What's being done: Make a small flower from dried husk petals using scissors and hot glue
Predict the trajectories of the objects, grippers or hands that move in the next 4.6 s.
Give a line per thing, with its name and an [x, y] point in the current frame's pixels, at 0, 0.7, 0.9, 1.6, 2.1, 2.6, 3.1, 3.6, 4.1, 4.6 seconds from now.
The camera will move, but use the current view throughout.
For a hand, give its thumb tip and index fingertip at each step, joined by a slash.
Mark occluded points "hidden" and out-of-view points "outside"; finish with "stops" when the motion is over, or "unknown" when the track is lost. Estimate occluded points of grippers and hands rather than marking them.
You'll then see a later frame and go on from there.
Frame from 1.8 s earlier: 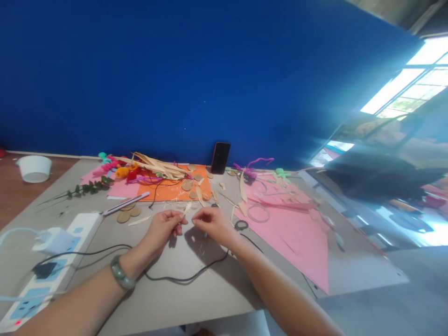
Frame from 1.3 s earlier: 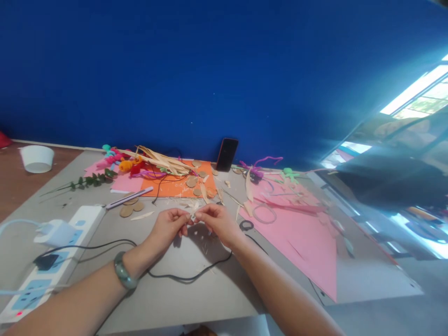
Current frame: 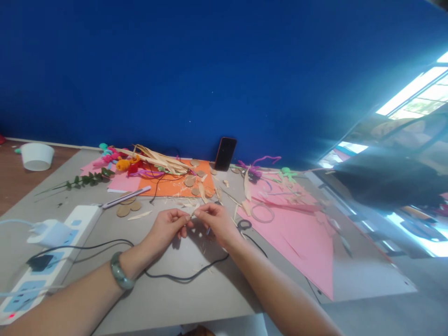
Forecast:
right hand: [195, 211]/[197, 214] [201, 206]/[203, 209] [201, 207]/[203, 209] [200, 207]/[202, 209] [200, 208]/[202, 211] [196, 210]/[199, 215] [196, 211]/[198, 215] [194, 212]/[197, 216] [204, 204]/[212, 202] [200, 213]/[204, 205]

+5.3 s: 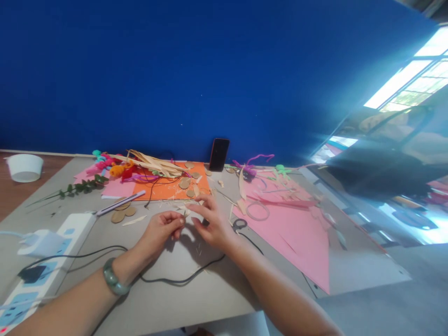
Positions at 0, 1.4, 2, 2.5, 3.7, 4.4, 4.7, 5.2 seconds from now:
small husk flower on a cardboard disc: [185, 214] [188, 215] [186, 213] [177, 201] [184, 213] [186, 217] stops
left hand: [186, 220]/[183, 222] [188, 221]/[185, 224] [185, 218]/[183, 220] [177, 209]/[175, 210] [183, 215]/[182, 218] [187, 218]/[186, 223] [186, 218]/[187, 222] [185, 214]/[187, 224]
right hand: [195, 218]/[188, 208] [197, 215]/[194, 219] [198, 214]/[195, 215] [189, 215]/[191, 218] stops

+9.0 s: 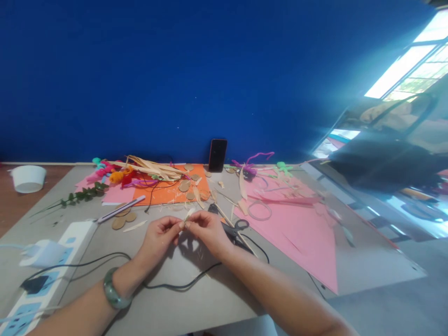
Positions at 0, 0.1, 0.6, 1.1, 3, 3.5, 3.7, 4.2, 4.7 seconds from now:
small husk flower on a cardboard disc: [186, 220] [185, 220] [186, 221] [181, 214] [175, 211] stops
black hot glue gun: [226, 227] [226, 227] [226, 227] [226, 227] hidden hidden [190, 218] stops
left hand: [185, 224]/[183, 228] [185, 223]/[183, 228] [186, 224]/[184, 229] [181, 218]/[180, 223] [176, 212]/[177, 219] stops
right hand: [186, 223]/[189, 224] [185, 223]/[188, 225] [186, 220]/[190, 225] [213, 205]/[214, 205] unknown

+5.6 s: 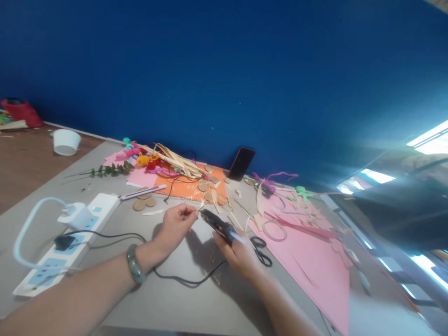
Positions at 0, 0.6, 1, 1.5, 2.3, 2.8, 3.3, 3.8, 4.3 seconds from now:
black hot glue gun: [218, 224] [219, 224] [223, 223] [223, 224] [223, 225] [223, 226] [229, 223] [223, 225] [237, 220]
right hand: [216, 232]/[220, 239] [217, 233]/[220, 239] [219, 231]/[220, 237] [219, 232]/[220, 237] [219, 234]/[223, 240] [219, 234]/[223, 240] [222, 231]/[224, 237] [219, 234]/[222, 240] [228, 228]/[228, 225]

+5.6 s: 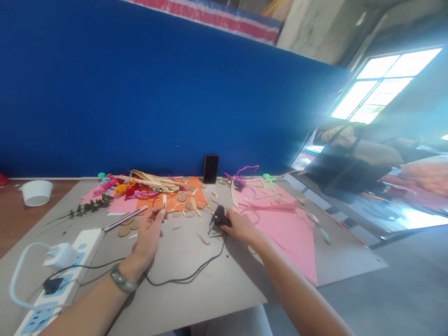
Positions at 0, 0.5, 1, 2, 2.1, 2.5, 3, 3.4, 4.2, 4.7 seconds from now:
small husk flower on a cardboard disc: [165, 203] [166, 203] [175, 207] [184, 214] [185, 215] [187, 220] [187, 220] [185, 217] [182, 215] [182, 214]
pale dried husk petal: [188, 215] [183, 224] [184, 211] [192, 211] [192, 211] [192, 214] [192, 216] [191, 214] [186, 210] [186, 210]
left hand: [165, 210]/[164, 210] [166, 211]/[166, 211] [173, 215]/[173, 216] [180, 223]/[179, 228] [181, 225]/[180, 229] [183, 228]/[181, 228] [186, 232]/[184, 231] [184, 229]/[181, 229] [181, 225]/[179, 225] [181, 225]/[180, 226]
right hand: [223, 225]/[228, 218] [187, 229]/[185, 225] [187, 215]/[189, 218] [192, 216]/[195, 219] [192, 216]/[195, 220] [193, 219]/[196, 222] [193, 221]/[195, 223] [193, 215]/[188, 211] [185, 216]/[187, 221] [185, 218]/[186, 221]

